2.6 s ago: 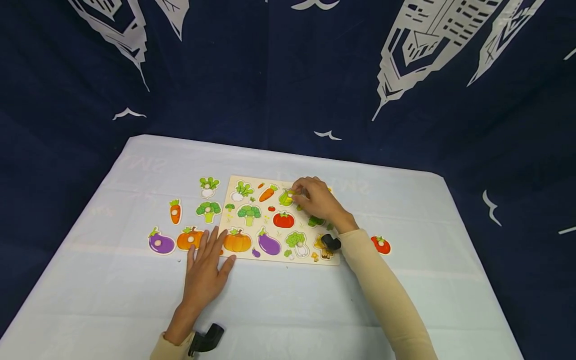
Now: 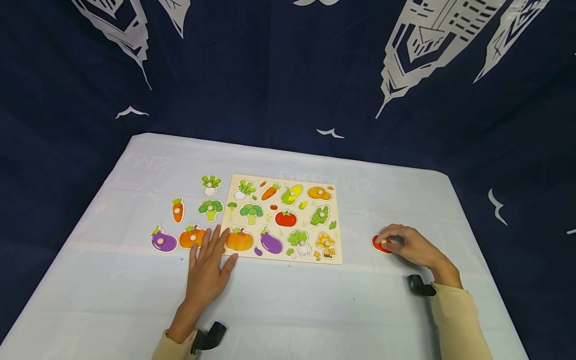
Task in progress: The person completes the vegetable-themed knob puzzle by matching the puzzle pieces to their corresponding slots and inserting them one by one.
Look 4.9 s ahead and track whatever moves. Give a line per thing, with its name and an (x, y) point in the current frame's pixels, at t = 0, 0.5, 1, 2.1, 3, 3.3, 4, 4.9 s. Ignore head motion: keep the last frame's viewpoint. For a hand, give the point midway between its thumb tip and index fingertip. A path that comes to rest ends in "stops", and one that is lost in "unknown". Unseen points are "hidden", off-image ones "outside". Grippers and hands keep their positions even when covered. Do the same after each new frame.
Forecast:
red tomato puzzle piece: (383, 244) (383, 243) (379, 241) (358, 234) (329, 219) (321, 219) (301, 216) (285, 217)
right hand: (385, 245) (386, 246) (384, 243) (361, 236) (333, 221) (325, 220) (304, 219) (287, 220)

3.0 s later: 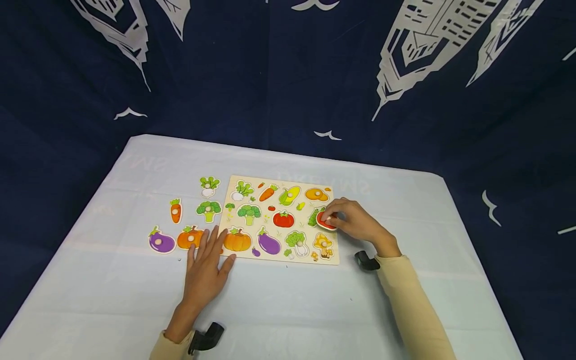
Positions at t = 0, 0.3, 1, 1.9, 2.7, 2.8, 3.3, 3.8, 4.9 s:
red tomato puzzle piece: (327, 220) (319, 220) (299, 217) (283, 218) stops
right hand: (330, 222) (322, 221) (302, 219) (285, 221) (286, 221) (285, 221) (290, 212) (324, 197) (343, 214)

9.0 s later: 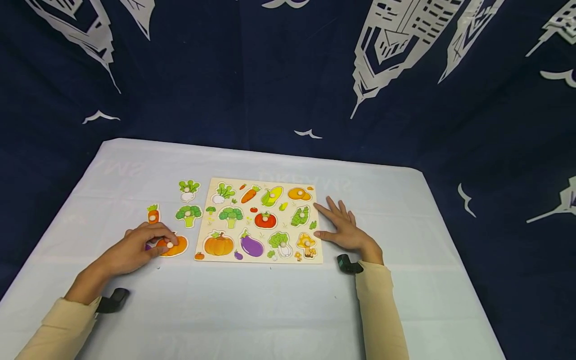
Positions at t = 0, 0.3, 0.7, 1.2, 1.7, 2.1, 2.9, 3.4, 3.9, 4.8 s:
orange pumpkin puzzle piece: (172, 245) (172, 246) (173, 245) (179, 244) (190, 244) (204, 244) (218, 246) stops
left hand: (180, 248) (180, 249) (181, 249) (186, 247) (198, 247) (211, 247) (225, 249) stops

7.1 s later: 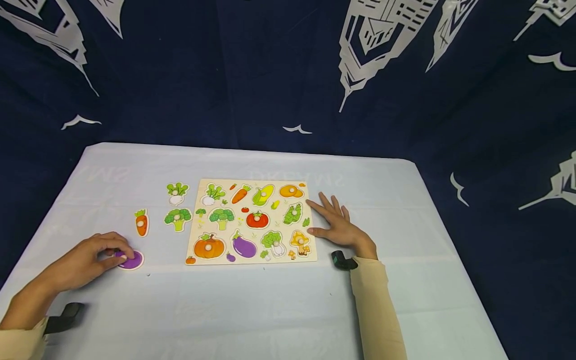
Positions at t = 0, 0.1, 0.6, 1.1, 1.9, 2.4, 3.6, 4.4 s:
purple eggplant puzzle piece: (129, 258) (128, 258) (128, 258) (133, 256) (160, 249) (190, 245) (237, 248) (244, 247)
left hand: (136, 260) (134, 261) (133, 263) (137, 262) (166, 254) (196, 249) (244, 250) (251, 251)

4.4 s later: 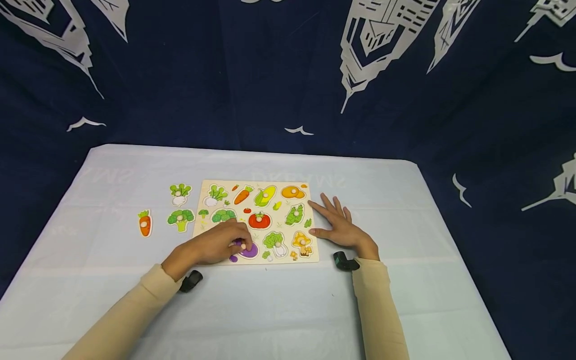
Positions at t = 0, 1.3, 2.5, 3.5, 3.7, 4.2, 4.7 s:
green broccoli puzzle piece: (181, 218) (181, 218) (181, 218) (179, 218) (180, 217) (188, 213) (199, 211)
left hand: (253, 251) (211, 226) (188, 221) (186, 221) (187, 220) (195, 216) (207, 214)

